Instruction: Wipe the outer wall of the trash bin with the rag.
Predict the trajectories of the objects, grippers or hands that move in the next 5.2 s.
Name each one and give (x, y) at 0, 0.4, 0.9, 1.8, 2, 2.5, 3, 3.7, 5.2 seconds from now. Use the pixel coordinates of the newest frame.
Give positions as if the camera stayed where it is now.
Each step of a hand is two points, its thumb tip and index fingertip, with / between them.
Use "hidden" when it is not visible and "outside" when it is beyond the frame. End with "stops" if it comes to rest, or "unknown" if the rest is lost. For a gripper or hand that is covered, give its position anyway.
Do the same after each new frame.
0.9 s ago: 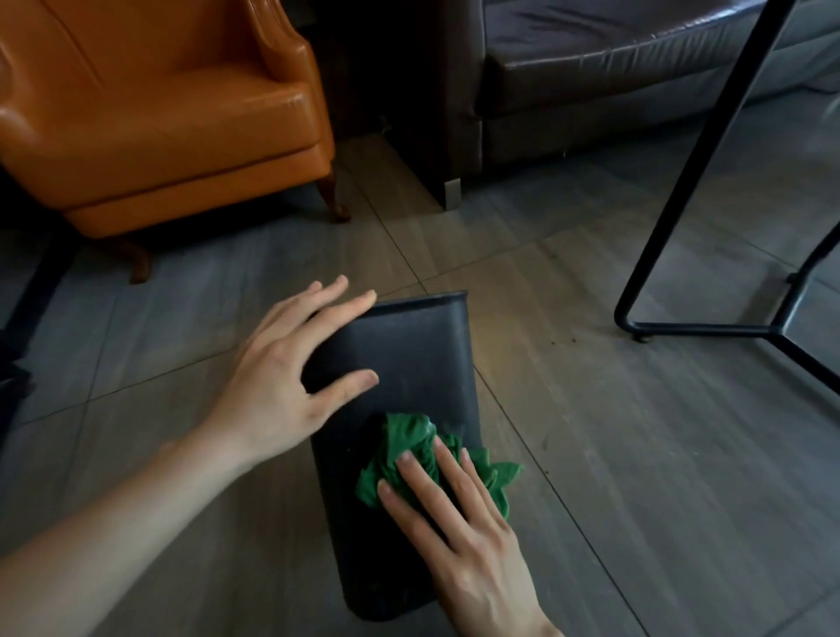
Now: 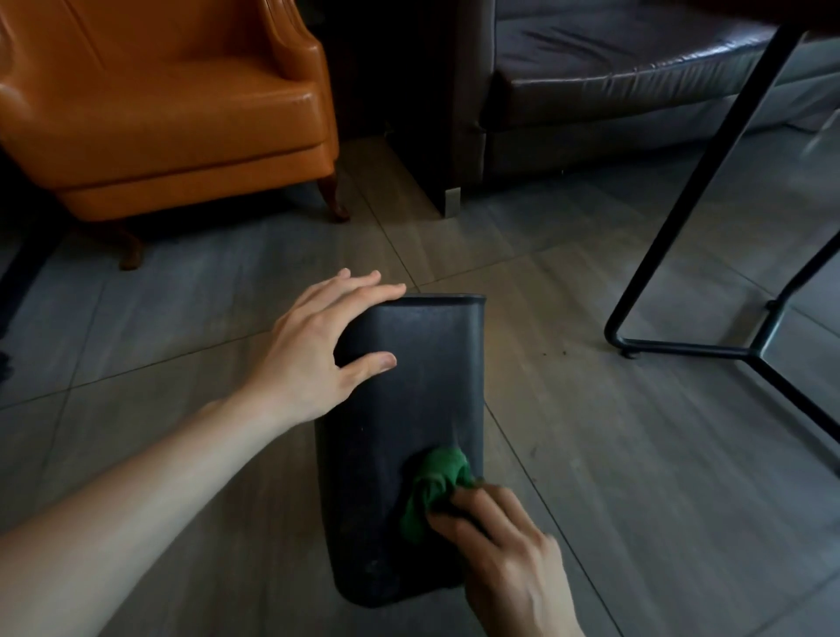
black plastic trash bin: (398, 444) (402, 445) (399, 445) (392, 437) (397, 439) (403, 448) (415, 472) (423, 465) (473, 474)
green cloth rag: (437, 489) (426, 474) (429, 402) (401, 460) (400, 401) (495, 464) (525, 397) (457, 488) (652, 520)
left hand: (391, 360)/(399, 285) (388, 360)/(395, 287) (384, 361)/(391, 286) (372, 353)/(374, 282) (373, 349)/(377, 280) (393, 364)/(394, 287) (422, 427)/(415, 338) (423, 393)/(402, 320) (383, 353)/(345, 310)
right hand: (463, 505)/(431, 509) (401, 509)/(380, 503) (435, 427)/(410, 401) (399, 502)/(377, 487) (401, 443)/(375, 406) (528, 471)/(495, 424) (530, 389)/(491, 322) (467, 534)/(454, 476) (599, 395)/(601, 426)

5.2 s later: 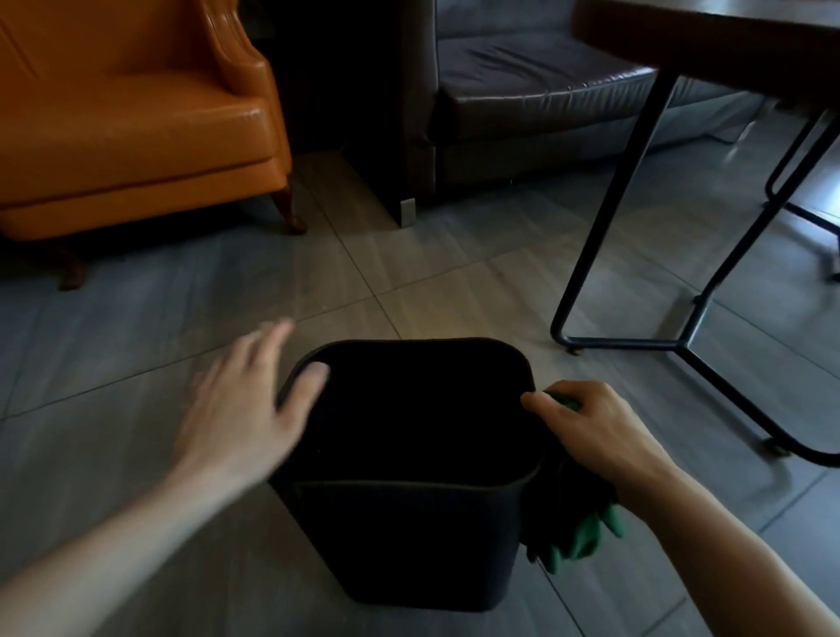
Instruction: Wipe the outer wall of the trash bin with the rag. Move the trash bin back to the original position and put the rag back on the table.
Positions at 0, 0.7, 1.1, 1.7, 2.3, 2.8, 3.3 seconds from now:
black plastic trash bin: (409, 470) (419, 446) (401, 412) stops
green cloth rag: (571, 499) (567, 489) (588, 462) (667, 300) outside outside outside
left hand: (321, 362)/(286, 322) (328, 389)/(330, 376) (346, 384)/(308, 318) (656, 340)/(648, 289) outside unknown
right hand: (524, 390)/(528, 418) (532, 380)/(527, 393) (566, 368)/(575, 372) (714, 219)/(683, 198) outside unknown

